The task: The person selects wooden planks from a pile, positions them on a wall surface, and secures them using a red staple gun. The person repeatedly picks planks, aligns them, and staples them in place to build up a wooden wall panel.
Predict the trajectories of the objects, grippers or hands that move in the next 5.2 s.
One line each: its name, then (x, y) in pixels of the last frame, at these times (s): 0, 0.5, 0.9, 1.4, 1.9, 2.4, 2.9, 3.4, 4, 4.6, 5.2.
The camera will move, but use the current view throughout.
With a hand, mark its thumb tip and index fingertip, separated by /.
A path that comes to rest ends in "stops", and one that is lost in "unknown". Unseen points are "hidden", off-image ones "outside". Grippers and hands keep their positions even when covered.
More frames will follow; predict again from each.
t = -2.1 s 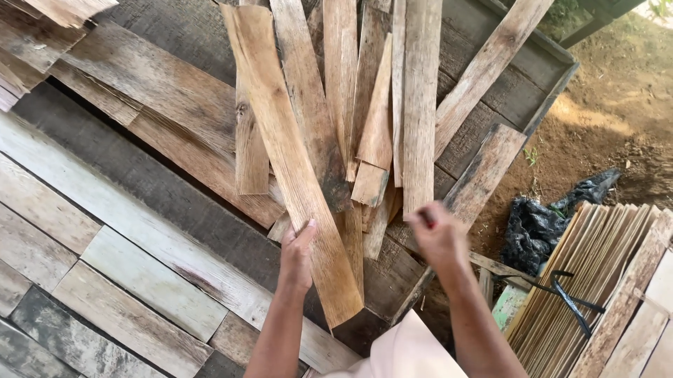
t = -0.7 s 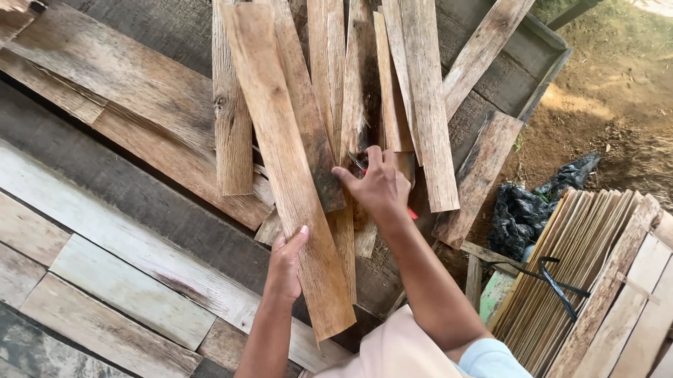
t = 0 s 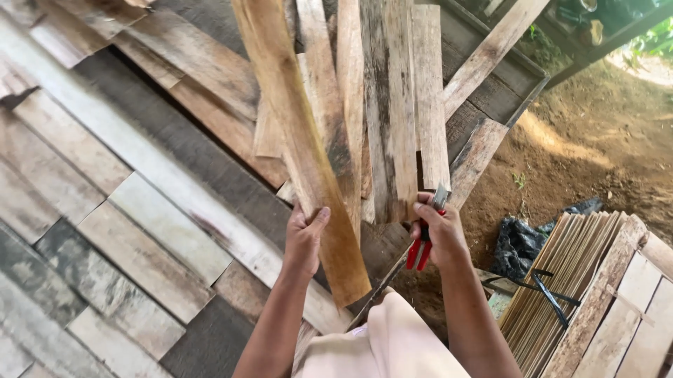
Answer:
long tan wooden plank: (299, 136) (239, 232) (247, 310) outside outside outside (4, 209) (25, 218) stops
dark-streaked wooden plank: (388, 107) (250, 275) outside outside outside outside outside (253, 373) (251, 364) (260, 365) (261, 361)
red utility knife: (427, 229) outside outside outside outside outside outside outside outside stops
left hand: (328, 208)/(316, 187) (247, 338)/(251, 320) outside outside outside outside outside (55, 311)/(65, 294) (226, 369)/(249, 342) (166, 309)/(200, 278) (181, 306)/(202, 276)
right hand: (415, 207)/(412, 200) (285, 375)/(293, 358) outside outside outside outside outside outside outside stops

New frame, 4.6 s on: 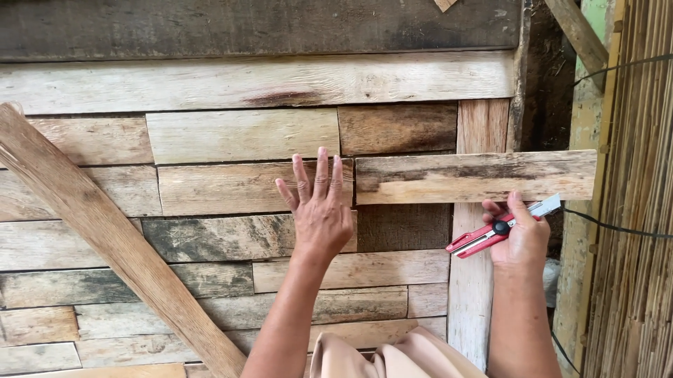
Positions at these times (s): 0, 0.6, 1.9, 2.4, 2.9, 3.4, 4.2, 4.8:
dark-streaked wooden plank: (473, 176) (471, 175) (461, 175) (462, 173) stops
red utility knife: (502, 227) (498, 224) (506, 233) (524, 239) (472, 194) (465, 183) (464, 186) (461, 208)
left hand: (334, 211)/(338, 157) (343, 199)/(337, 155) (366, 197)/(340, 152) (453, 201)/(461, 163) (453, 192)/(453, 154) (441, 197)/(451, 154) (442, 194)/(450, 152) (448, 192)/(450, 151)
right hand: (513, 192)/(516, 197) (510, 190)/(513, 195) (500, 193)/(491, 208) (543, 206)/(523, 209) (467, 184)/(473, 184) (462, 177)/(468, 178) (461, 188)/(468, 192) (459, 210)/(467, 214)

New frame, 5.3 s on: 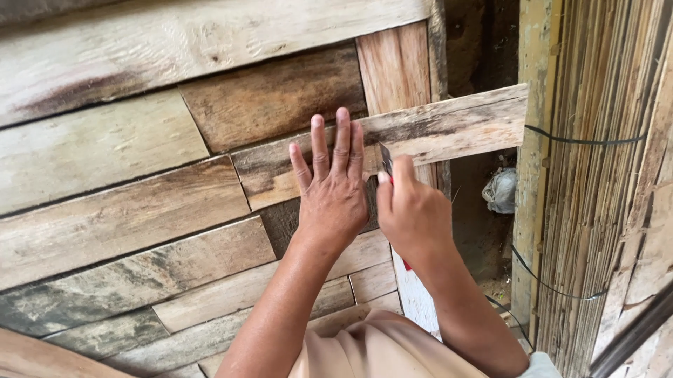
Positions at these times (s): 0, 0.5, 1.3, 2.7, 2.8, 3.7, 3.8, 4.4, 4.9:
dark-streaked wooden plank: (381, 142) (377, 141) (376, 142) (376, 143) (378, 143) (289, 168) (288, 166) (305, 162) (305, 162)
red utility knife: (388, 176) (381, 156) (393, 201) (391, 201) (393, 209) (557, 208) (530, 254) (454, 248) (413, 240)
short dark-streaked plank offcut: hidden hidden hidden hidden hidden (456, 150) (437, 177) (377, 219) (335, 221)
left hand: (364, 175)/(357, 125) (355, 177)/(357, 124) (359, 175)/(357, 123) (367, 170)/(355, 123) (365, 173)/(356, 122) (352, 182)/(357, 125) (351, 179)/(357, 125) (235, 239)/(223, 205) (277, 260)/(268, 233)
right hand: (378, 180)/(392, 176) (376, 152)/(385, 149) (377, 172)/(389, 165) (373, 167)/(388, 162) (380, 176)/(383, 175) (536, 174)/(543, 173) (499, 222)/(507, 225) (437, 224)/(448, 218) (393, 215)/(403, 209)

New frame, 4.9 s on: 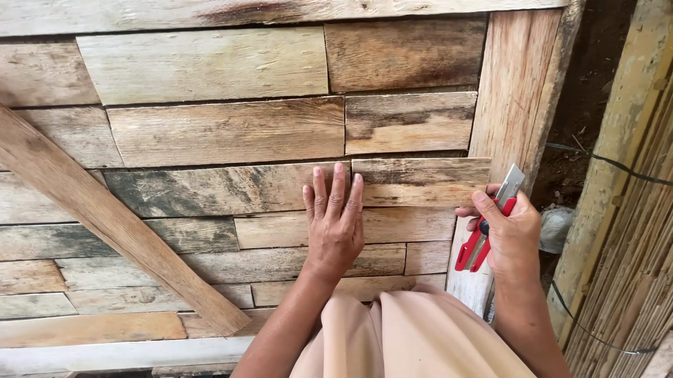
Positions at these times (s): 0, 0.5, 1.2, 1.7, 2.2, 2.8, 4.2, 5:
red utility knife: (489, 220) (495, 206) (495, 204) (489, 211) (474, 185) (469, 196) (471, 185) (469, 227)
short dark-streaked plank offcut: (420, 183) (418, 179) (420, 179) (412, 178) (410, 176) (410, 179) (408, 178) (405, 175)
left hand: (356, 205)/(361, 175) (362, 202)/(366, 175) (364, 202)/(371, 174) (454, 199)/(461, 154) (449, 199)/(461, 155) (453, 195)/(462, 154) (448, 197)/(460, 154) (452, 192)/(460, 151)
right hand: (475, 192)/(484, 190) (470, 190)/(484, 184) (471, 191)/(493, 185) (489, 196)/(493, 193) (471, 182)/(477, 179) (468, 195)/(470, 193) (470, 179)/(474, 177) (464, 197)/(470, 198)

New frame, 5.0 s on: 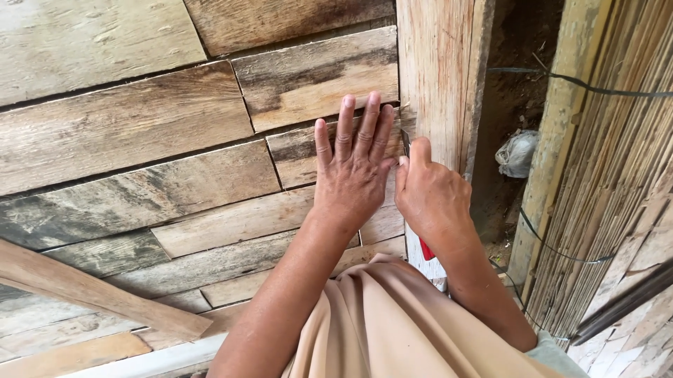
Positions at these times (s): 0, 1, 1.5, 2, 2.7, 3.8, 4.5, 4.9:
red utility knife: (415, 194) (407, 188) (408, 164) (417, 210) (411, 217) (529, 130) (429, 136) (540, 87)
left hand: (393, 157)/(391, 109) (397, 159)/(394, 108) (396, 159)/(392, 110) (394, 158)/(392, 109) (397, 159)/(392, 109) (392, 163)/(394, 110) (397, 166)/(395, 115) (400, 171)/(394, 113)
right hand: (405, 162)/(413, 160) (408, 189)/(414, 189) (407, 158)/(411, 154) (405, 172)/(413, 171) (405, 183)/(410, 178) (503, 132)/(522, 124) (408, 121)/(407, 114) (517, 89)/(544, 73)

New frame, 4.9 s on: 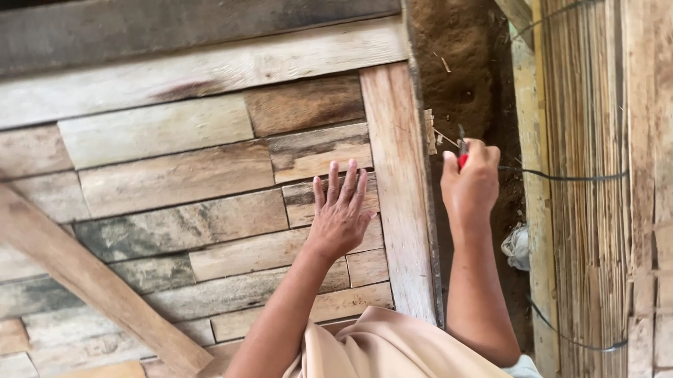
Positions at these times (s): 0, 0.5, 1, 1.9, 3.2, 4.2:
red utility knife: (463, 158) (367, 153) (363, 99) (364, 103) (380, 187) (395, 270)
left hand: (374, 215)/(366, 172) (296, 177)/(277, 141) (266, 128)/(243, 97) (268, 128)/(248, 100) (303, 209)/(286, 173) (322, 320)/(309, 283)
right hand: (449, 159)/(462, 149) (354, 170)/(352, 133) (355, 104)/(369, 104) (356, 106)/(367, 104) (368, 200)/(374, 181) (391, 284)/(391, 264)

